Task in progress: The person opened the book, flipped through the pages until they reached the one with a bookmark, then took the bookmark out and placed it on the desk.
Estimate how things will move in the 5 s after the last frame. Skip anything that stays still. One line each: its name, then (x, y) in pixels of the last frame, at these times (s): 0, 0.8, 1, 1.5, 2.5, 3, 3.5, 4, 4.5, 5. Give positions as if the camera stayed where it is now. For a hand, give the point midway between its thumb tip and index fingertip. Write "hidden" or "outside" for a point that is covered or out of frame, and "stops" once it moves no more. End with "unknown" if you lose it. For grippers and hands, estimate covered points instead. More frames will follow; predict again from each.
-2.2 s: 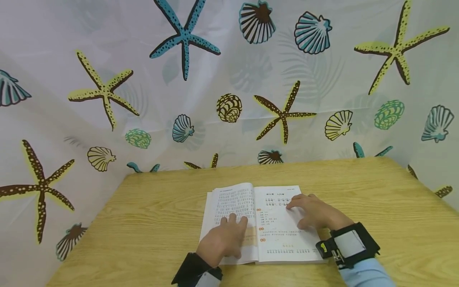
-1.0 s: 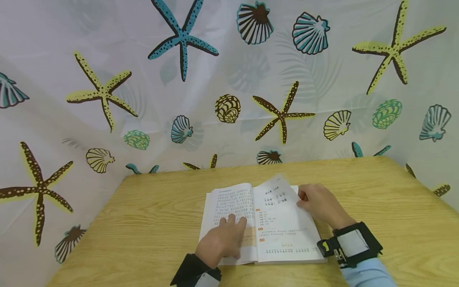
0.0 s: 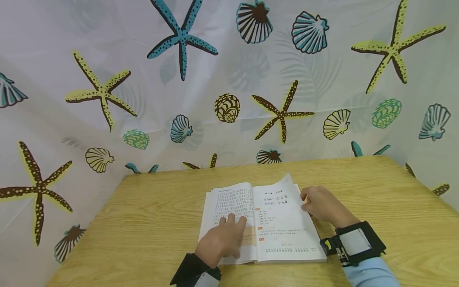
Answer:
left hand: (243, 238) (243, 238) (243, 238) (243, 238) (243, 238) (242, 236) (240, 210) (250, 214) (243, 237) (242, 237)
right hand: (299, 203) (303, 209) (304, 209) (301, 207) (289, 205) (255, 219) (253, 229) (253, 229) (254, 230) (261, 222)

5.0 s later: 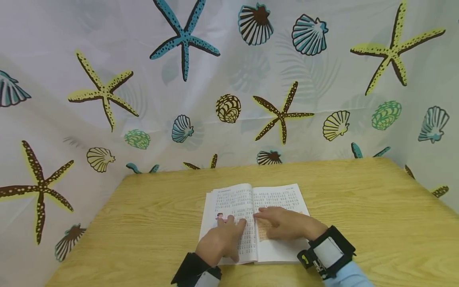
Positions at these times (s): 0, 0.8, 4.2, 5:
right hand: (261, 223) (298, 208) (256, 230) (276, 215)

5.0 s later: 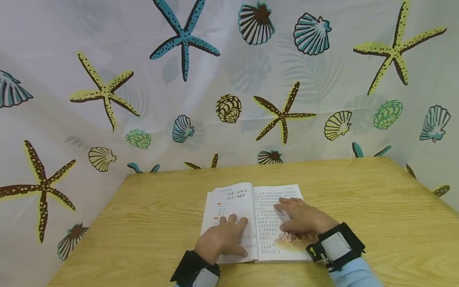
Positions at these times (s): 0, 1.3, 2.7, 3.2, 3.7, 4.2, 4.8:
left hand: (247, 234) (247, 234) (248, 232) (241, 202) (246, 235) stops
right hand: (276, 215) (296, 202) (254, 232) (253, 232) (254, 233) (256, 231) (293, 214)

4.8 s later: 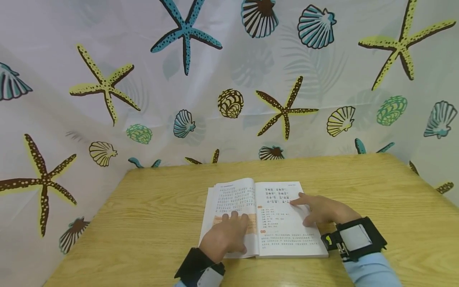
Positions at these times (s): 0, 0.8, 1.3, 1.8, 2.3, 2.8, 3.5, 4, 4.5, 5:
left hand: (247, 234) (247, 234) (246, 234) (246, 234) (248, 229) (246, 207) (247, 231) stops

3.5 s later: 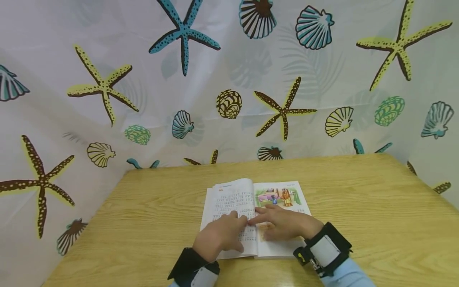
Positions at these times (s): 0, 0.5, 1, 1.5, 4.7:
right hand: (256, 226) (257, 225) (288, 212) (294, 208) (256, 225)

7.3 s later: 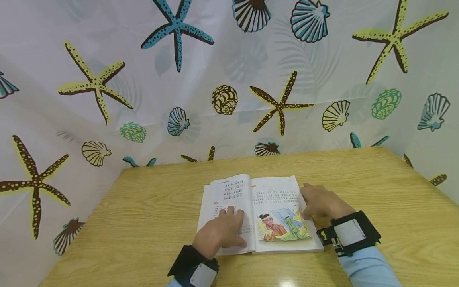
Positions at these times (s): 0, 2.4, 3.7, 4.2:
right hand: (299, 202) (252, 222) (295, 205) (294, 205)

